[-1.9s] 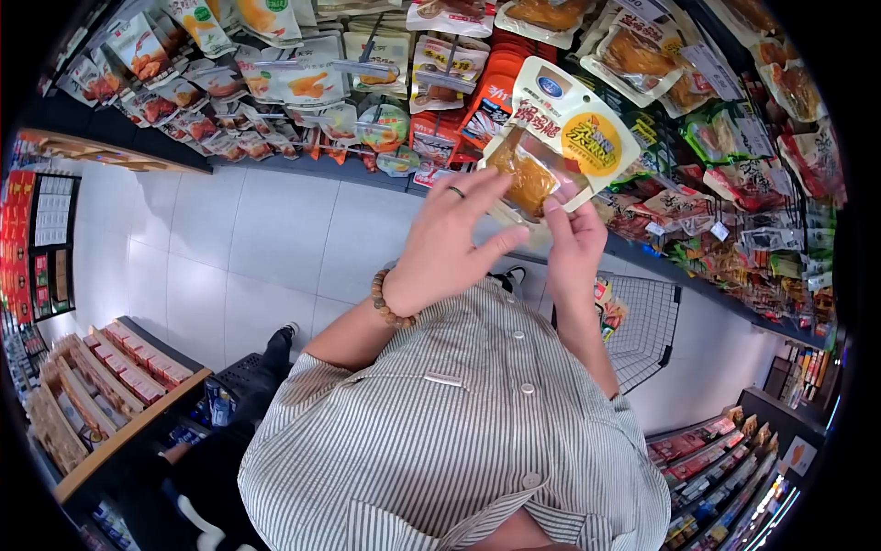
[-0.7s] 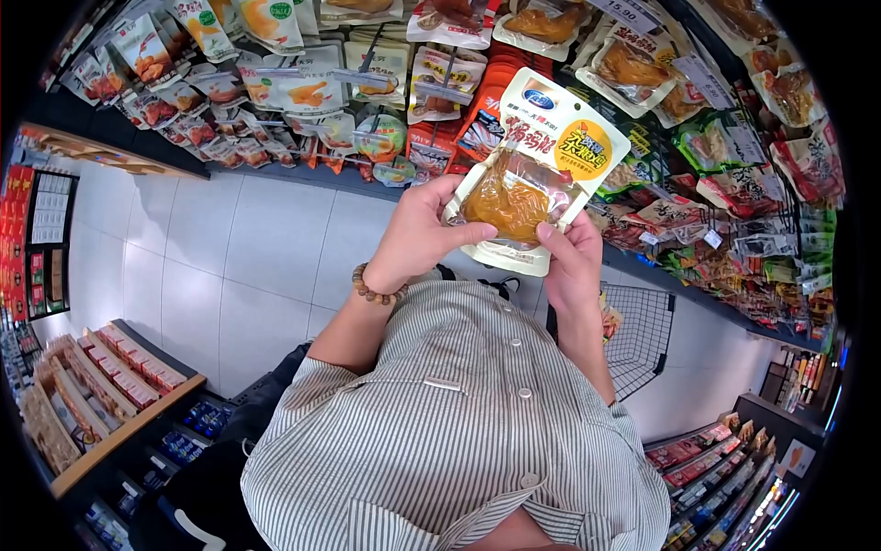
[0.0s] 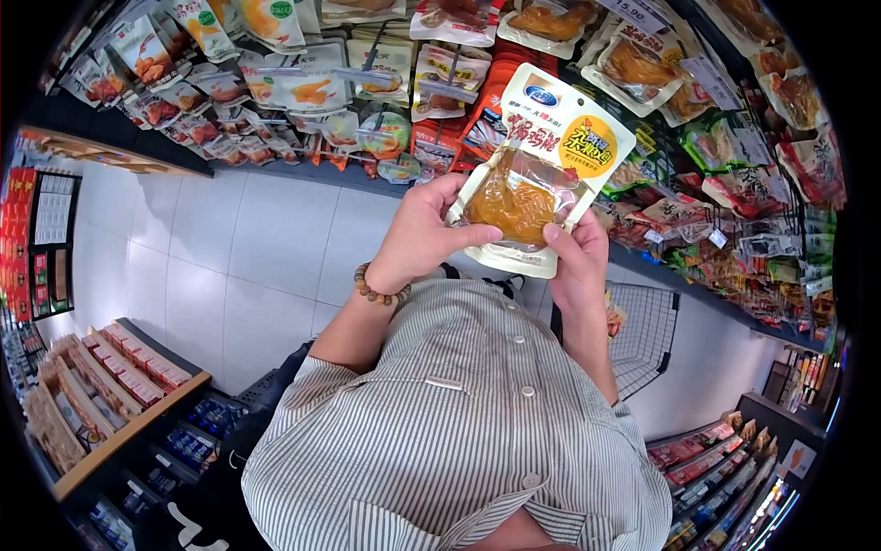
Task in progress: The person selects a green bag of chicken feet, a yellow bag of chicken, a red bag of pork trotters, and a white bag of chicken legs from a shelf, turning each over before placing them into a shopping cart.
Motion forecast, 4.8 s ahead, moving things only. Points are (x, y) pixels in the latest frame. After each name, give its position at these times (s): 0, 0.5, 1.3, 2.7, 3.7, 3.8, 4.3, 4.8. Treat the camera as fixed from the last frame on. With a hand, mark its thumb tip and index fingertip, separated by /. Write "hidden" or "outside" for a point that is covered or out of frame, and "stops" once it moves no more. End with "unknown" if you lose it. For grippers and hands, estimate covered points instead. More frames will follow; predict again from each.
yellow-label bag of roast chicken: (538, 169) (560, 166) (594, 182) (655, 205) (676, 225) (675, 227) (672, 195) (678, 234)
left hand: (493, 237)/(490, 191) (515, 226)/(514, 180) (544, 226)/(548, 187) (623, 256)/(629, 204) (634, 266)/(648, 218) (632, 271)/(648, 219) (658, 248)/(654, 218) (658, 238)/(663, 234)
right hand: (548, 226)/(551, 194) (555, 238)/(569, 191) (579, 250)/(601, 205) (639, 259)/(653, 222) (653, 271)/(669, 242) (652, 272)/(667, 243) (631, 309)/(663, 265) (687, 305)/(701, 265)

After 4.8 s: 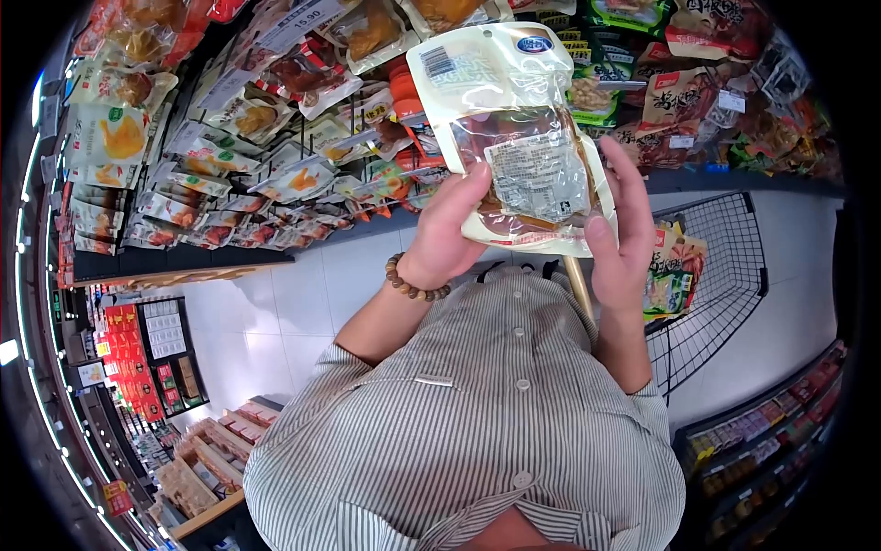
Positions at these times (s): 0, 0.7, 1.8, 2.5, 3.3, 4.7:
yellow-label bag of roast chicken: (515, 138) (539, 160) (540, 157) (544, 155) (540, 148) (554, 151)
left hand: (477, 165)/(521, 147) (506, 206)/(544, 192) (495, 169)/(541, 179) (501, 179)/(544, 180) (498, 177)/(525, 176) (504, 169)/(532, 171)
right hand: (588, 216)/(607, 145) (590, 243)/(583, 182) (591, 220)/(578, 174) (593, 217)/(582, 175) (574, 221)/(575, 175) (586, 221)/(584, 177)

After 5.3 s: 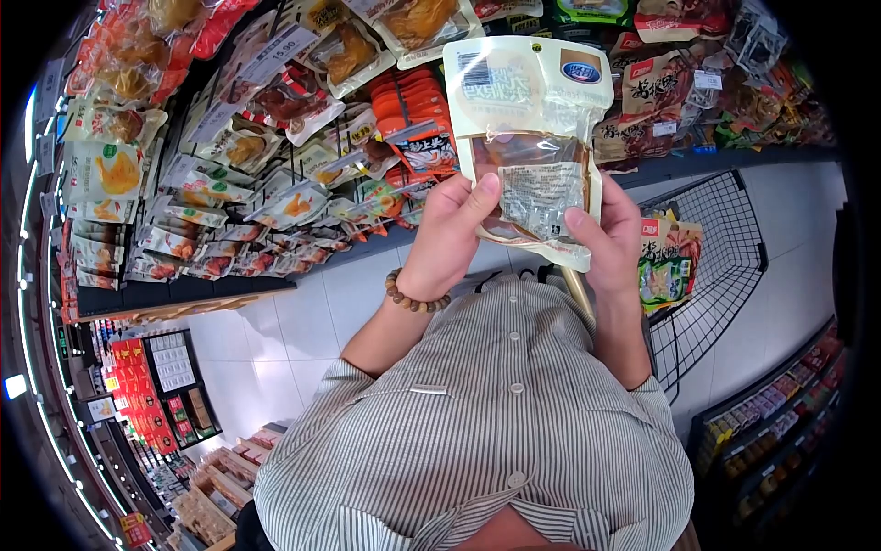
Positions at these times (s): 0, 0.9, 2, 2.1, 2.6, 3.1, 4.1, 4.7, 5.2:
yellow-label bag of roast chicken: (529, 149) (520, 149) (592, 226) (593, 235) (589, 233) (630, 269) (651, 248) (629, 235) (629, 235)
wire shopping cart: (687, 264) (687, 264) (687, 264) (687, 264) (687, 264) (687, 264) (694, 242) (666, 255) (599, 279)
left hand: (488, 175)/(516, 178) (499, 177)/(520, 173) (628, 208)/(637, 212) (630, 218)/(637, 222) (636, 243)/(642, 223) (653, 258)/(653, 255) (598, 286)/(587, 280) (583, 284)/(574, 280) (503, 303)/(509, 290)
right hand: (568, 212)/(566, 171) (567, 204)/(566, 170) (643, 241)/(643, 231) (643, 246)/(638, 241) (647, 247)/(641, 244) (664, 283)/(659, 279) (662, 255)/(657, 253) (642, 233)/(647, 223) (521, 294)/(529, 286)

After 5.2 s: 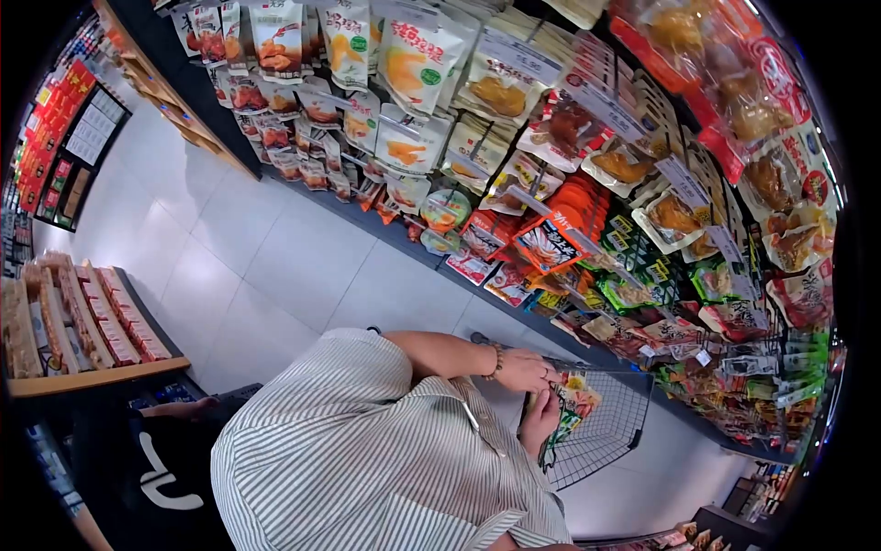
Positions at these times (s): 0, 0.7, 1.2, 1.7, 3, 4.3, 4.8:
white bag of salt-baked chicken legs: (501, 83) (501, 83) (501, 83) (501, 83) (459, 159) (381, 132) (330, 108)
wire shopping cart: (592, 416) (536, 393) (532, 363) (521, 335) (493, 311) (413, 252) (413, 252)
left hand: (532, 392)/(540, 386) (326, 322)/(320, 319) (374, 266)/(373, 260) (462, 125)/(458, 89) (439, 123)/(435, 137) (339, 129)/(360, 122) (308, 107)/(333, 107)
right hand: (548, 394)/(547, 391) (495, 353)/(482, 363) (464, 317)/(450, 325) (444, 290)/(438, 304) (438, 274)/(453, 275) (383, 150)/(386, 151) (322, 150)/(347, 118)

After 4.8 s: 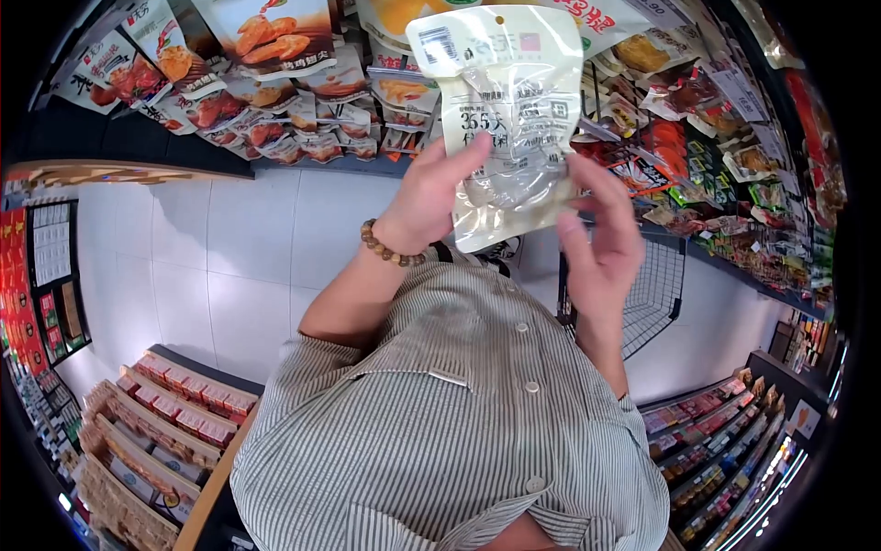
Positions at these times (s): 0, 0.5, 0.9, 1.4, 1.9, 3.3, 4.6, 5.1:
white bag of salt-baked chicken legs: (507, 127) (516, 134) (520, 138) (517, 144) (565, 133) (554, 132) (550, 119) (542, 133)
left hand: (487, 139)/(513, 125) (467, 131)/(509, 132) (471, 136)/(511, 145) (465, 134)/(508, 144) (498, 181)/(502, 128) (505, 231)/(525, 135) (489, 211)/(504, 122) (501, 175)/(497, 117)
right hand: (556, 219)/(578, 163) (551, 202)/(550, 176) (560, 195)/(545, 174) (568, 196)/(548, 176) (600, 186)/(582, 166) (605, 179)/(580, 160) (579, 196)/(574, 153) (576, 194)/(565, 166)

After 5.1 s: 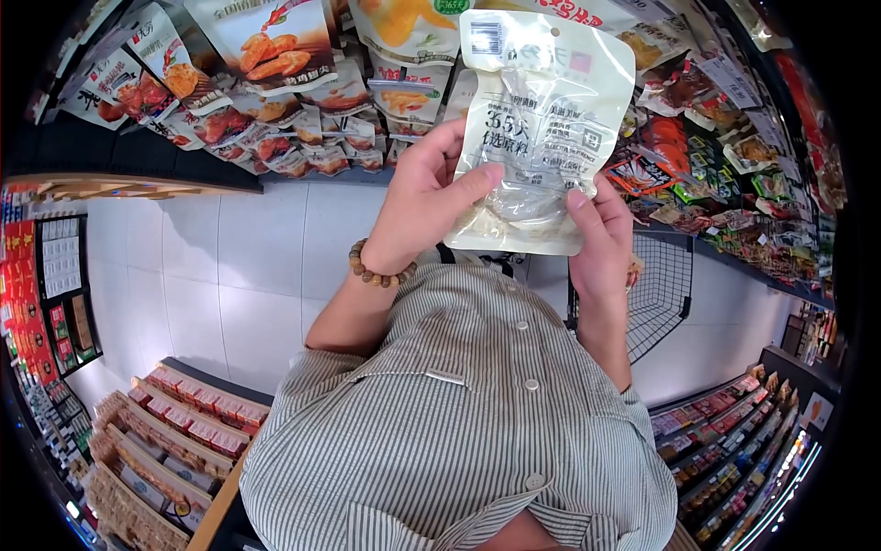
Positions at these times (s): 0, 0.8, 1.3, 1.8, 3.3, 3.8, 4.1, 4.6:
white bag of salt-baked chicken legs: (537, 134) (533, 147) (563, 140) (495, 143) (510, 146) (514, 150) (534, 164) (542, 189)
left hand: (499, 176)/(493, 121) (507, 188)/(513, 161) (524, 200)/(496, 127) (502, 190)/(509, 140) (503, 206)/(508, 166) (496, 206)/(505, 168) (500, 221)/(514, 189) (521, 177)/(535, 174)
right hand: (574, 192)/(562, 165) (565, 195)/(556, 172) (566, 186)/(565, 163) (573, 204)/(589, 165) (548, 196)/(544, 167) (553, 190)/(546, 163) (570, 181)/(562, 162) (579, 193)/(569, 179)

